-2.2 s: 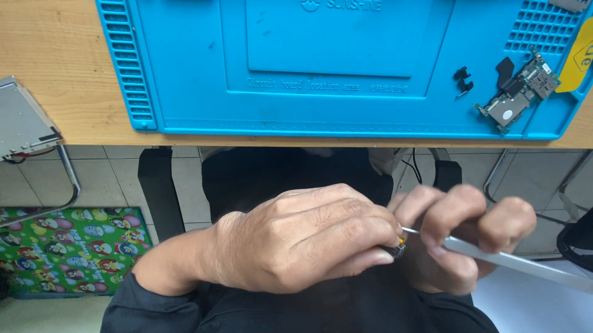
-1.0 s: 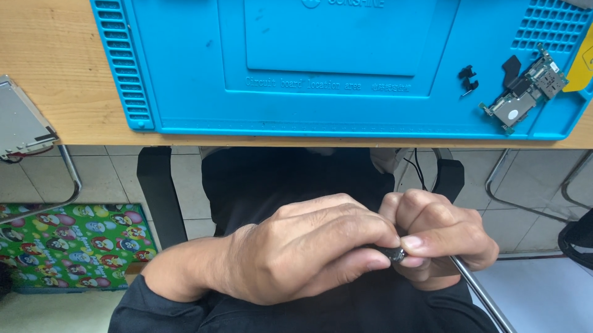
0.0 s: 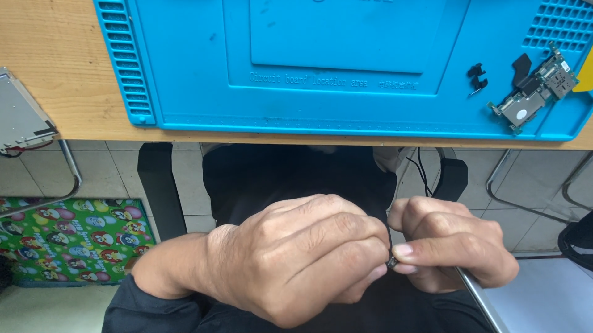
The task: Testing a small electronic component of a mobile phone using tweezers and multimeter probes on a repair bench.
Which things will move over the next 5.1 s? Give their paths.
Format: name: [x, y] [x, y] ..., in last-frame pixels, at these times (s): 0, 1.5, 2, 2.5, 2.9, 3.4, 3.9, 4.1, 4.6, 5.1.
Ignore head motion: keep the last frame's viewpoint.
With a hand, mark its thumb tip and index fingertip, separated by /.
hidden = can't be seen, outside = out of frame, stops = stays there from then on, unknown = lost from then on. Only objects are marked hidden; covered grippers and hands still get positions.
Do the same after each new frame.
metal tweezers: [476, 294] [466, 306] [460, 311] [465, 311] [478, 295] [373, 209] [427, 255] [401, 296] outside outside
small rectangular phone component: [391, 263] [385, 261] [381, 264] [381, 271] [388, 258] [317, 246] [315, 273] [320, 284] [324, 308] [316, 317]
small black and orange flex cable: [395, 261] hidden hidden hidden [394, 264] [358, 106] [363, 99] stops
left hand: [378, 262]/[375, 250] [362, 265]/[367, 255] [361, 266]/[361, 263] [364, 271]/[371, 255] [377, 263]/[383, 243] [314, 255]/[297, 229] [307, 280]/[301, 259] [311, 292]/[311, 268] [319, 330]/[321, 318] outside/[311, 324]
right hand: [390, 259]/[397, 248] [386, 251]/[392, 247] [391, 264]/[389, 252] [388, 268]/[396, 260] [400, 258]/[400, 250] [380, 119]/[385, 118] [437, 190]/[418, 153] [375, 254]/[374, 234] [330, 301]/[335, 293] [324, 303]/[325, 301]

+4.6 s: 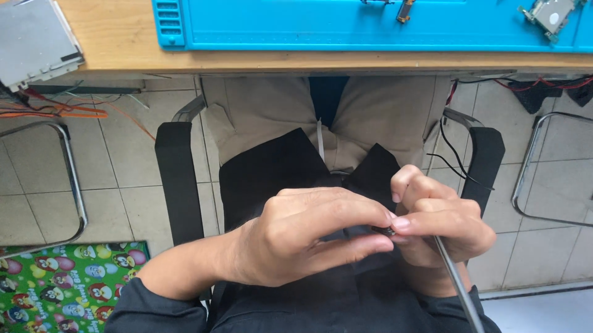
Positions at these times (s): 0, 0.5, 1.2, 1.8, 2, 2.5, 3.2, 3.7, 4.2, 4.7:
metal tweezers: [451, 268] [442, 283] [441, 271] [438, 273] [427, 282] [435, 288] [465, 233] outside outside outside
small rectangular phone component: [386, 231] [378, 243] [390, 253] [387, 256] [385, 260] [391, 271] [351, 205] [323, 178] [346, 107] [389, 81]
left hand: [388, 249]/[389, 225] [377, 261]/[377, 238] [373, 271]/[380, 245] [361, 268]/[370, 260] [368, 268]/[368, 260] [375, 283]/[380, 265] [348, 214]/[344, 207] [329, 182]/[332, 178] [348, 111]/[352, 97] [476, 27]/[488, 29]
right hand: [390, 233]/[393, 224] [382, 237]/[383, 236] [398, 250]/[399, 242] [391, 262]/[386, 247] [383, 268]/[397, 247] [395, 273]/[395, 258] [395, 161]/[396, 161] outside outside [580, 102]/[583, 99]

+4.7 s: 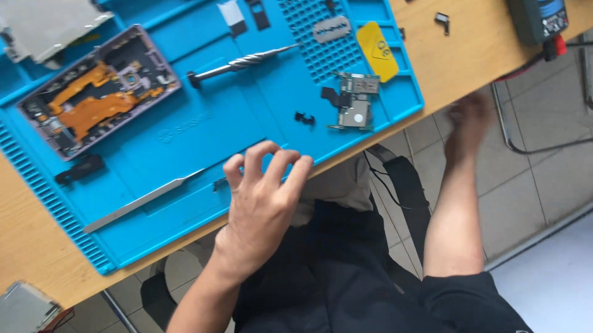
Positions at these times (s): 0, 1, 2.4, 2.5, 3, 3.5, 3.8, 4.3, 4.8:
small rectangular phone component: [259, 223] [304, 156] stops
red multimeter probe: hidden hidden [417, 157] [391, 187] [281, 250] [342, 239] [344, 248] [313, 210] [310, 211]
black multimeter probe: hidden hidden [454, 146] [461, 151] [406, 210] [340, 236] [397, 235] [383, 213] [382, 211]
left hand: [299, 160]/[304, 164] [366, 193]/[367, 189] [497, 202]/[491, 194] [462, 229]/[468, 216] [388, 290]/[360, 272] [435, 292]/[408, 292] [399, 326]/[406, 301] [360, 292]/[352, 263] [357, 292]/[352, 263]
right hand: [466, 97]/[467, 92] [401, 189]/[399, 188] outside/[553, 178] outside/[577, 162] [554, 253]/[508, 233] [328, 239]/[346, 219] [372, 236]/[349, 206] [345, 205]/[330, 187] [338, 201]/[323, 184]

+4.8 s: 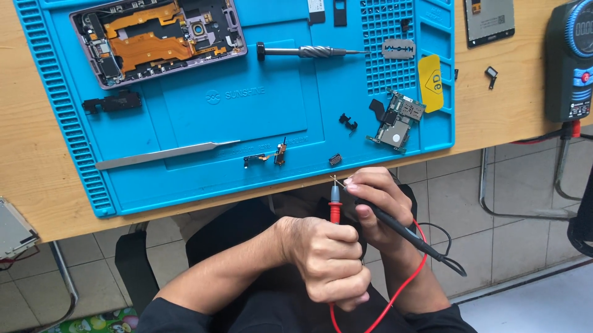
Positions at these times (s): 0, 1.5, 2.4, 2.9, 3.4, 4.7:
red multimeter probe: [335, 212] [330, 195] stops
black multimeter probe: [400, 229] [390, 211] [394, 216] stops
left hand: [367, 297]/[362, 270] [363, 269]/[356, 248] [366, 268]/[358, 249] stops
right hand: [361, 209]/[349, 190] [359, 188]/[351, 172] stops

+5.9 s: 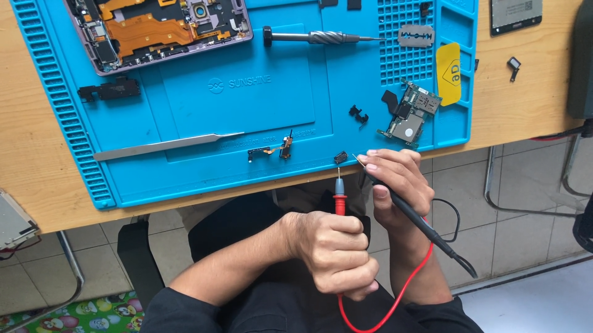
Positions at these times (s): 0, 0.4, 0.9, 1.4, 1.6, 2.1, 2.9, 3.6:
red multimeter probe: [340, 203] [338, 197] [340, 196] [338, 197] [338, 197] [339, 197] [310, 205] hidden
black multimeter probe: [412, 215] [411, 214] [411, 214] [412, 214] [412, 214] [412, 215] [365, 216] [379, 217]
left hand: [377, 286]/[370, 261] [375, 274]/[370, 251] [376, 275]/[370, 251] [375, 275]/[369, 251] [375, 275]/[369, 251] [378, 274]/[373, 251] [356, 241]/[353, 227] [359, 174]/[361, 167]
right hand: [376, 187]/[366, 170] [373, 187]/[361, 170] [372, 186]/[361, 171] [371, 186]/[360, 171] [371, 186]/[360, 171] [372, 186]/[359, 171] [354, 215]/[346, 212] [446, 205]/[442, 197]

